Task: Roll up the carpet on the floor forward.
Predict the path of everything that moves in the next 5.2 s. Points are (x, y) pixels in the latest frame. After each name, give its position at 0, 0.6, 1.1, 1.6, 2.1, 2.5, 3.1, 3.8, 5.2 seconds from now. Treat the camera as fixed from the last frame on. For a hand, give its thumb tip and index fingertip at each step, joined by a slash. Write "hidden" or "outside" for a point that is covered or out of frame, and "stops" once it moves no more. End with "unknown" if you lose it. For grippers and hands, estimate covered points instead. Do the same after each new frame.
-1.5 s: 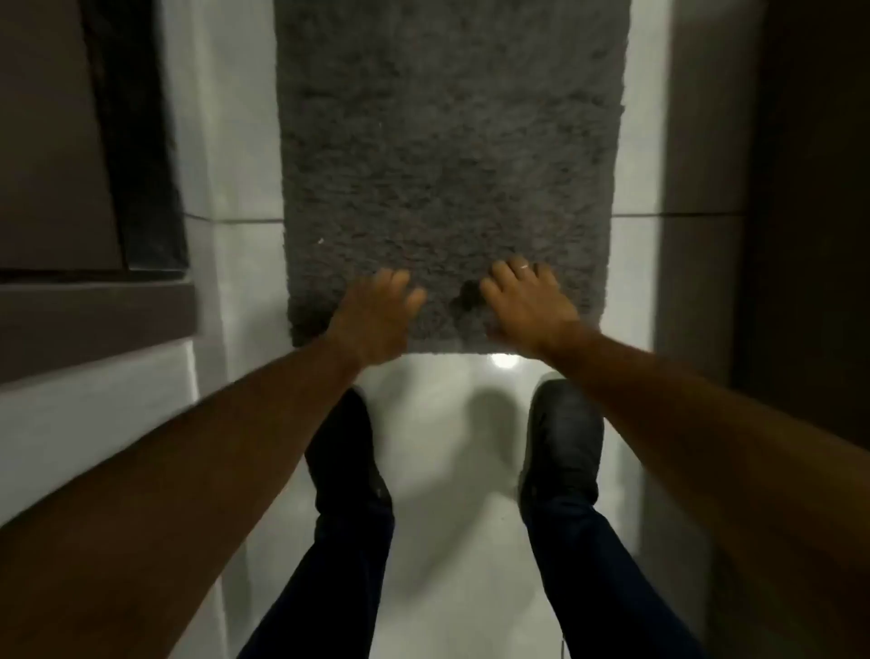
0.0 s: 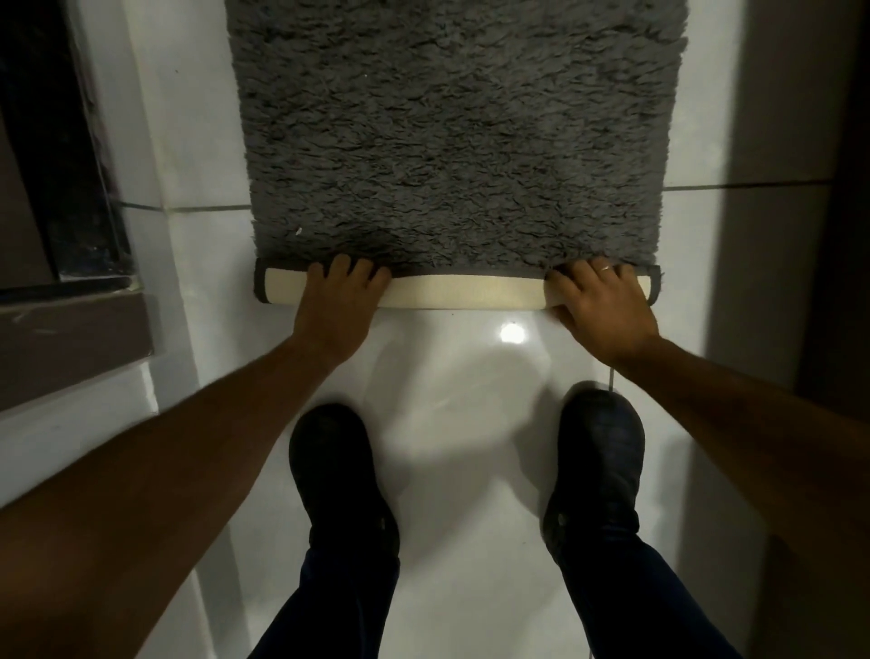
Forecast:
gray shaggy carpet with cream backing: (457, 152) (455, 138) (456, 131) (449, 138) (452, 131) (440, 139) (442, 121) (418, 158) (431, 214)
left hand: (358, 309)/(368, 278) (350, 282)/(353, 275) (367, 298)/(358, 260) (362, 269)/(351, 255) (383, 284)/(362, 232) (373, 315)/(352, 275) (374, 275)/(359, 199) (387, 330)/(380, 266) (382, 288)/(394, 211)
right hand: (564, 311)/(566, 282) (570, 283)/(576, 261) (575, 290)/(574, 262) (584, 277)/(594, 259) (563, 286)/(577, 232) (558, 313)/(577, 269) (509, 273)/(546, 196) (501, 258)/(516, 199) (476, 298)/(505, 216)

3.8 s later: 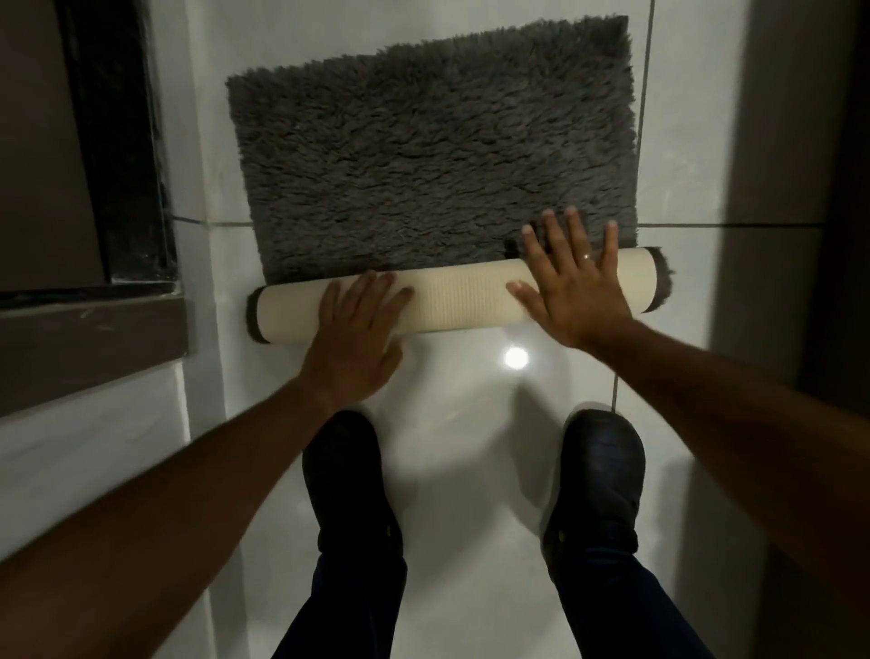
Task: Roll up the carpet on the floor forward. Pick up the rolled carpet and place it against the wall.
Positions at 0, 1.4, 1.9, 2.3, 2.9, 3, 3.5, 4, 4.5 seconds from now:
gray shaggy carpet with cream backing: (443, 190) (451, 240) (449, 288) (433, 314) outside hidden hidden hidden hidden
left hand: (407, 343)/(404, 284) (403, 304)/(417, 235) (408, 317)/(411, 214) (407, 346)/(405, 278) outside unknown
right hand: (514, 282)/(530, 229) (490, 317)/(519, 244) (492, 302)/(497, 207) (433, 349)/(439, 279) outside unknown

